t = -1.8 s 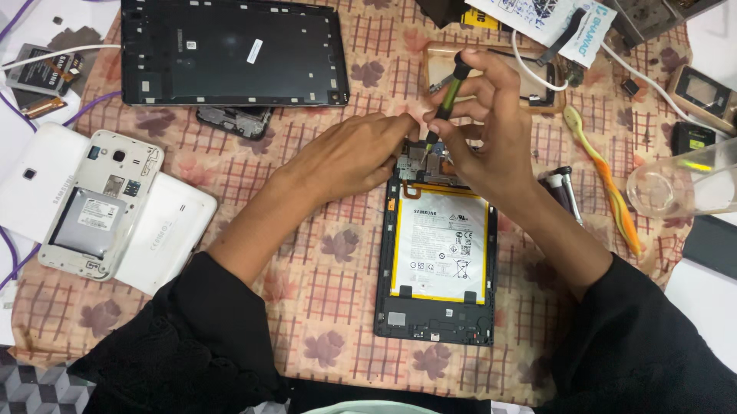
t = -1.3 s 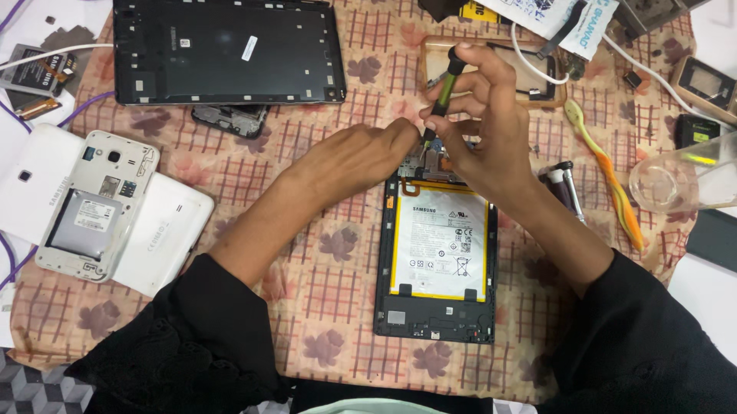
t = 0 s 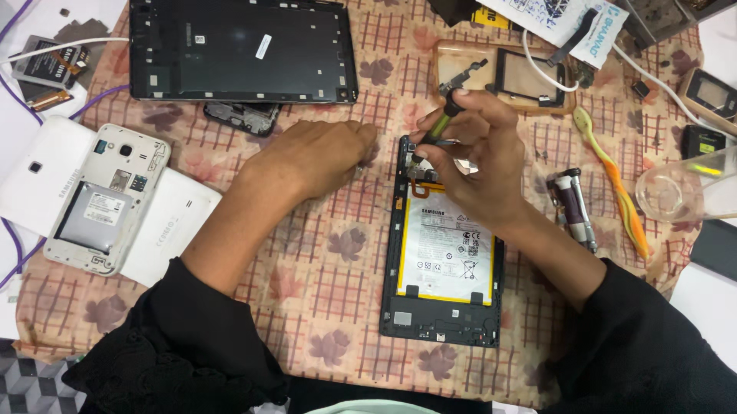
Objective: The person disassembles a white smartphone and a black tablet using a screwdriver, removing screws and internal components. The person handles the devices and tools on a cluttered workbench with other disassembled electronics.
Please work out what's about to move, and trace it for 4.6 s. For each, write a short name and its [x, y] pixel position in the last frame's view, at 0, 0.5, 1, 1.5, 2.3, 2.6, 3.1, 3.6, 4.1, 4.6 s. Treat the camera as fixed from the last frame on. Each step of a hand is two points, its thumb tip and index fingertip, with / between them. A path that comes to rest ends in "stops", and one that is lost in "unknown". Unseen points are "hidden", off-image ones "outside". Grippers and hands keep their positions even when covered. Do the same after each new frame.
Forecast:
green and black screwdriver: [438, 128] [433, 132] [426, 143] [435, 139] [430, 131] [428, 133] [433, 129] [431, 126] [427, 134] [432, 130]
left hand: [347, 153]/[358, 146] [369, 151]/[380, 132] [386, 165]/[405, 143] [392, 197]/[407, 142] [390, 194]/[405, 148] [393, 192]/[408, 149] [394, 167]/[407, 158] [399, 167]/[406, 153] stops
right hand: [423, 146]/[459, 94] [426, 152]/[452, 102] [418, 164]/[446, 118] [426, 153]/[454, 112] [419, 143]/[444, 100] [418, 148]/[446, 107] [430, 146]/[454, 103] [428, 145]/[456, 103] [413, 154]/[436, 105] [422, 152]/[451, 103]

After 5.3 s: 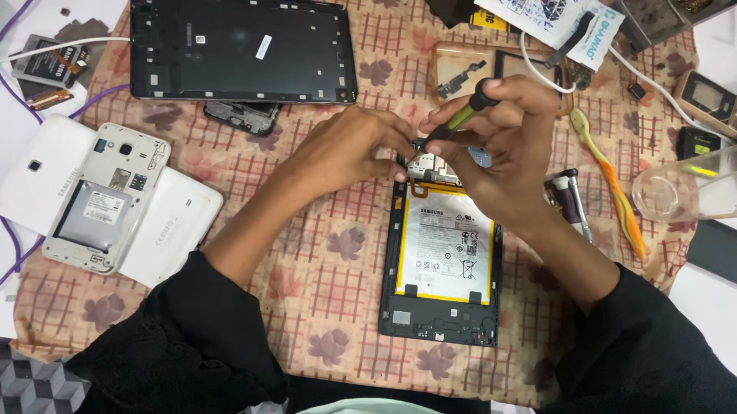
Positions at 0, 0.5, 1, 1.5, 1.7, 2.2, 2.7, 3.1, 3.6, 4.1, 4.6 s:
green and black screwdriver: [456, 120] [464, 107] [449, 117] [447, 125] [452, 121] [473, 102] [469, 105] [470, 106] [468, 103] [484, 96] [475, 116]
left hand: [403, 172]/[412, 161] [336, 161]/[344, 153] [349, 163]/[341, 156] [404, 179]/[414, 146] [404, 178]/[413, 150] [419, 180]/[421, 149] [421, 179]/[423, 151] [419, 179]/[424, 148] [420, 179]/[423, 150] [419, 180]/[423, 149] [410, 168]/[415, 141]
right hand: [436, 142]/[488, 95] [450, 122]/[496, 69] [434, 140]/[472, 85] [439, 143]/[470, 98] [443, 139]/[477, 93] [463, 121]/[504, 75] [463, 126]/[495, 79] [463, 127]/[494, 75] [461, 115]/[490, 68] [468, 113]/[515, 66] [468, 134]/[459, 77]

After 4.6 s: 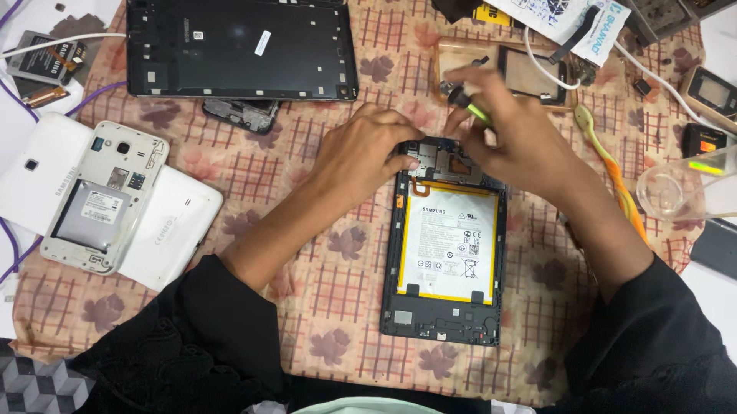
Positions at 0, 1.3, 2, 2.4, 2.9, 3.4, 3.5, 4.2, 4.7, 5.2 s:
green and black screwdriver: [478, 114] [442, 136] [450, 128] [457, 131] [463, 148] [448, 154] [457, 149] [490, 127] [495, 117] [493, 123]
left hand: [412, 166]/[416, 139] [406, 163]/[406, 128] [408, 165]/[409, 135] [432, 161]/[431, 152] [349, 154]/[344, 154] [390, 174]/[374, 139] [401, 179]/[403, 127] [396, 173]/[416, 131] [398, 149]/[417, 137] [388, 150]/[416, 133]
right hand: [471, 132]/[462, 74] [446, 151]/[432, 112] [447, 154]/[439, 98] [445, 152]/[440, 90] [445, 169]/[439, 122] [449, 178]/[434, 130] [447, 170]/[434, 121] [493, 122]/[488, 62] [470, 125]/[529, 84] [466, 136]/[522, 103]

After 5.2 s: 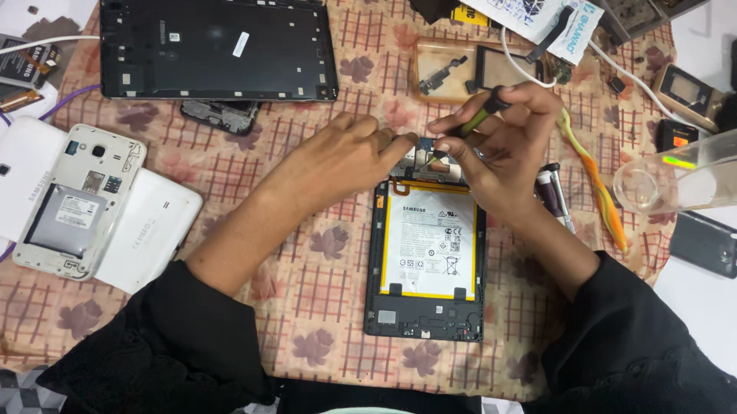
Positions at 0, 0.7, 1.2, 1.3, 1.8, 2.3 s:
green and black screwdriver: [472, 123] [452, 114] [427, 127] [423, 125] [420, 120] [425, 117]
left hand: [370, 150]/[397, 133] [380, 177]/[385, 128] [379, 180]/[389, 138] [379, 183]/[387, 151] [384, 181]/[387, 156] [390, 169]/[387, 159]
right hand: [446, 137]/[500, 104] [431, 129]/[492, 79] [410, 150]/[446, 97] [407, 148]/[438, 95] [410, 136]/[436, 81] [420, 138]/[442, 89]

